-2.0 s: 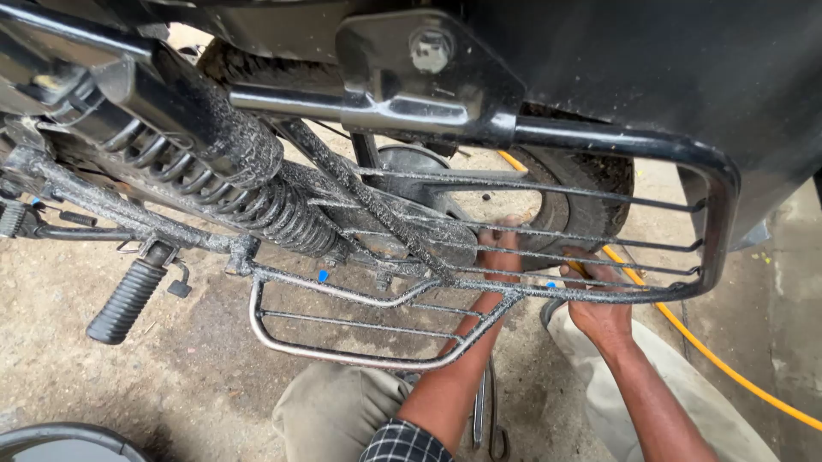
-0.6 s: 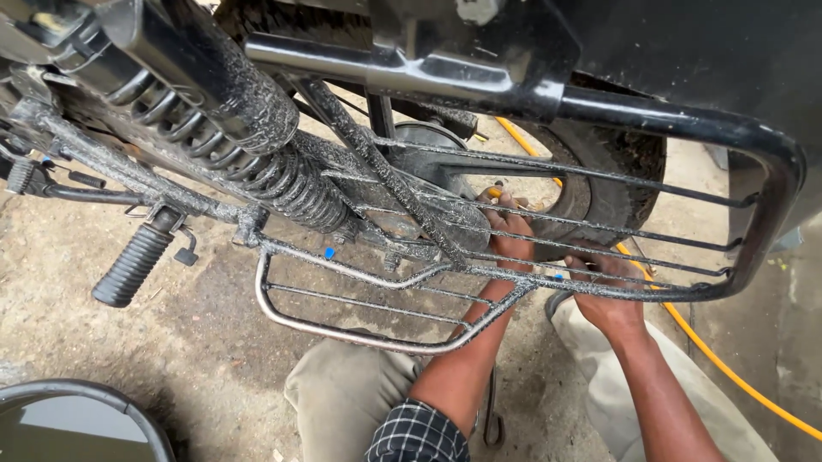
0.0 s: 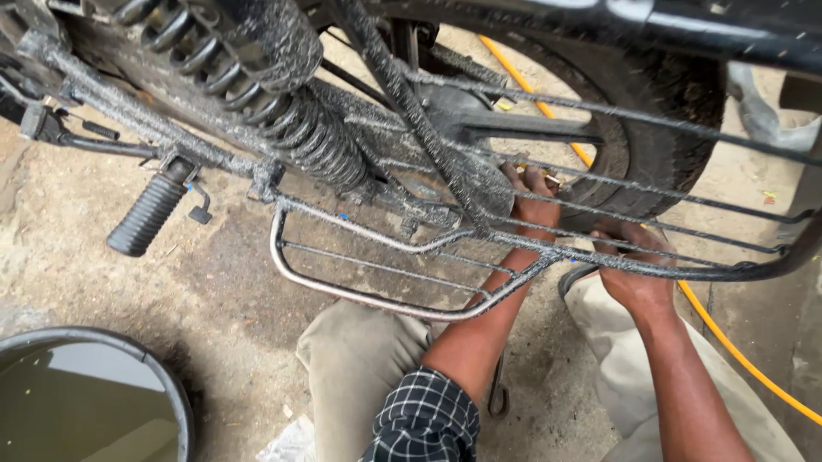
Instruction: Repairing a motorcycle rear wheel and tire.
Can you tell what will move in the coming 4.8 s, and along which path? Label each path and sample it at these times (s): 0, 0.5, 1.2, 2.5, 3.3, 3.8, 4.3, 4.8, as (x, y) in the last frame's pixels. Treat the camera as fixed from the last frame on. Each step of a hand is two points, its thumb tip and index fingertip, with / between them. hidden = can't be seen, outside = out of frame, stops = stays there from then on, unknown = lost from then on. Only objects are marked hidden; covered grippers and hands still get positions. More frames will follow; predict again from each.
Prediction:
left hand: (532, 165)/(502, 160) (537, 163)/(521, 158) (536, 174)/(532, 155) (551, 177)/(549, 182) (546, 178)/(549, 174) (550, 177)/(551, 176) stops
right hand: (597, 233)/(599, 225) (601, 233)/(601, 220) (609, 229)/(618, 231) (612, 247)/(621, 248) (533, 172)/(528, 158) (524, 173)/(526, 165) (517, 170)/(520, 166) (521, 170)/(516, 160)

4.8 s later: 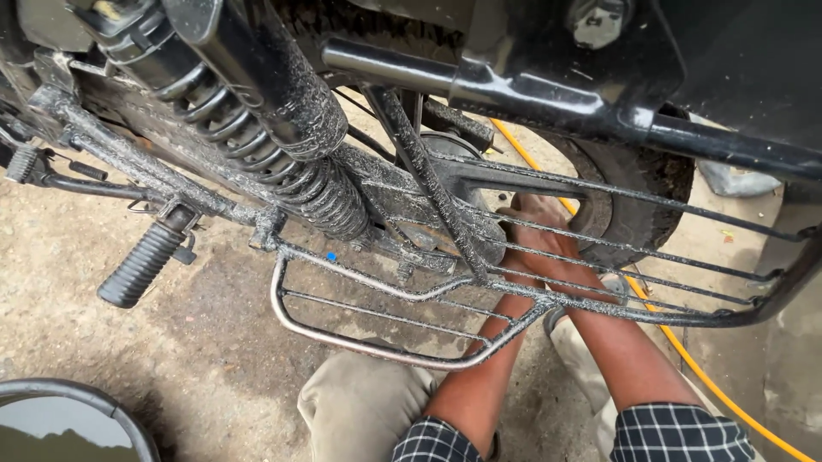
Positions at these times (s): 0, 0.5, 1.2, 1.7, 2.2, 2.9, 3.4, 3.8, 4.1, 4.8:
small yellow-handled screwdriver: hidden hidden hidden hidden hidden (582, 351) (556, 385) (536, 369) (588, 354) (613, 332)
left hand: (535, 227)/(531, 224) (543, 219)/(536, 214) (538, 229)/(535, 226) (544, 230)/(542, 224) (545, 235)/(540, 226) (566, 329)/(558, 323) (588, 373)/(589, 365) (522, 414)/(505, 385) outside outside
right hand: (508, 220)/(503, 210) (517, 233)/(500, 205) (510, 226)/(501, 202) (511, 226)/(504, 200) (521, 222)/(515, 195) (577, 351)/(569, 340) (582, 374)/(570, 368) (547, 378)/(544, 379) (610, 377)/(612, 364) (712, 359)/(724, 354)

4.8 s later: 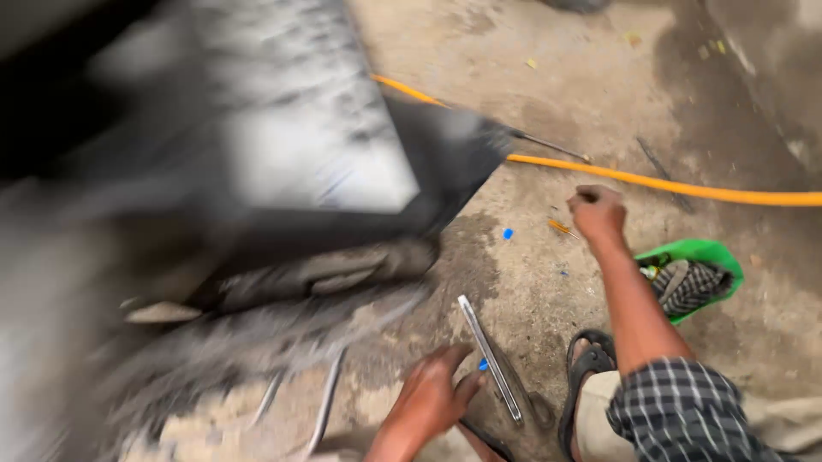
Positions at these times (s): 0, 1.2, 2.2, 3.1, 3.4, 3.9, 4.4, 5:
dark tire iron with loop handle: (524, 391) (524, 391) (524, 391) (524, 391) (524, 391) (524, 391) (536, 296) (568, 197)
motorcycle rear wheel with black tire: (302, 289) (302, 289) (337, 172) (353, 168) (356, 169) (392, 208) (371, 176) (371, 176)
left hand: (479, 378)/(467, 345) (463, 295)/(450, 272) (474, 168)/(453, 157) (470, 194)/(444, 169) (468, 187)/(449, 171) (458, 183)/(438, 181) (461, 179)/(443, 184) (467, 171)/(448, 175)
right hand: (572, 197)/(579, 190) (680, 394)/(683, 381) (467, 166)/(478, 119) (477, 160)/(487, 124) (496, 156)/(503, 144) (518, 337)/(525, 328) (510, 360)/(512, 361) (488, 294)/(491, 279)

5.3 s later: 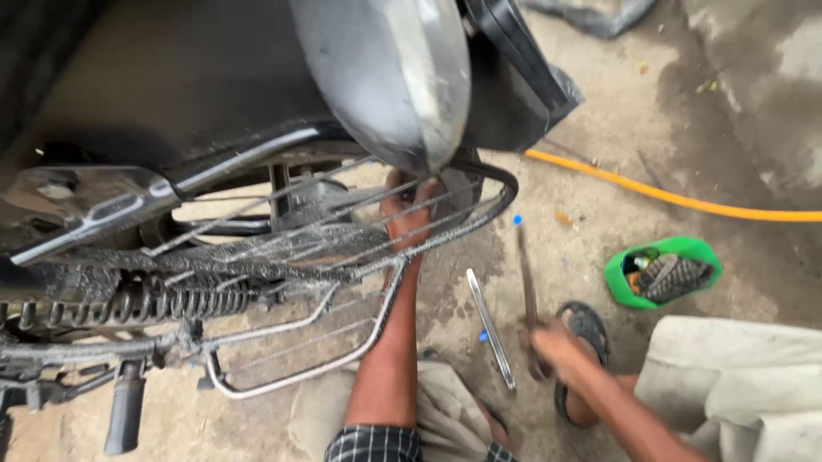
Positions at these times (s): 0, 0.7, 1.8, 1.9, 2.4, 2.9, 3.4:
dark tire iron with loop handle: (529, 302) (530, 285) (568, 206) (573, 195) (545, 217) (525, 232) (499, 254)
left hand: (434, 177)/(421, 171) (426, 173)/(404, 163) (452, 162)/(418, 154) (452, 161)/(418, 156) (460, 173)/(420, 169) (455, 172)/(416, 166) (445, 171)/(419, 155)
right hand: (526, 339)/(522, 334) (547, 337)/(531, 314) (589, 220)/(577, 201) (590, 203)/(576, 187) (565, 244)/(556, 223) (554, 260)/(547, 243) (496, 301)/(500, 297)

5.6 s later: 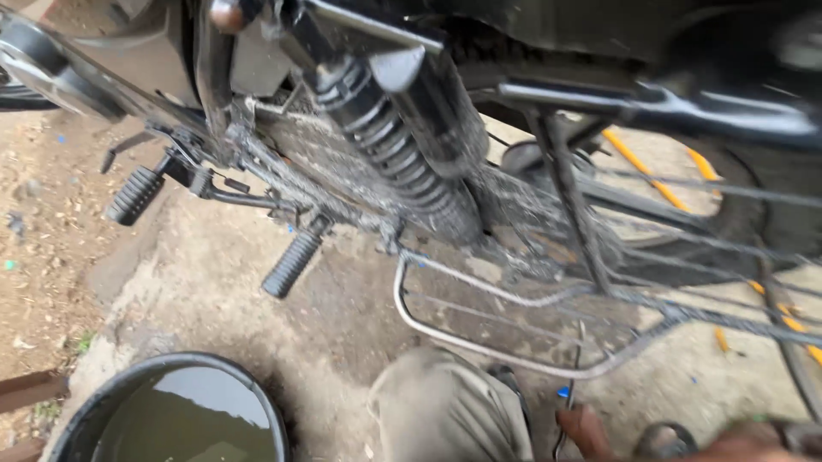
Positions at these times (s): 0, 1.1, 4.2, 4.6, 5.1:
dark tire iron with loop handle: (776, 321) (734, 282) hidden (787, 287) (779, 281)
chrome tire lever: (572, 382) (631, 327) (483, 273) outside (543, 253)
right hand: (565, 435)/(567, 426) (658, 390)/(668, 372) (499, 298)/(498, 276) outside/(811, 460) (597, 373)/(605, 334)

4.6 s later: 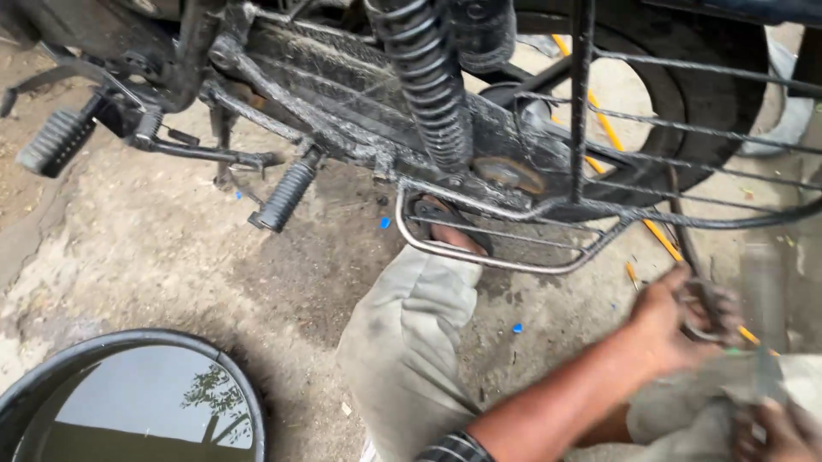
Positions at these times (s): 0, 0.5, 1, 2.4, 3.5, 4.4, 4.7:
dark tire iron with loop handle: (685, 250) (683, 249) (674, 268) (637, 251) (656, 268) (653, 263) (651, 259)
chrome tire lever: (764, 327) (536, 196) (525, 186) (646, 188) (718, 308) (692, 269) (670, 269)
left hand: (677, 270)/(714, 291) (671, 267)/(708, 292) (664, 279)/(690, 309) (627, 258)/(640, 274) (639, 274)/(655, 309) (637, 270)/(654, 302) (646, 286)/(646, 299)
right hand: (718, 401)/(715, 379) (584, 306)/(591, 269) (553, 243)/(564, 197) (630, 288)/(641, 249) (746, 366)/(748, 356) (716, 305)/(712, 295) (679, 312)/(674, 300)

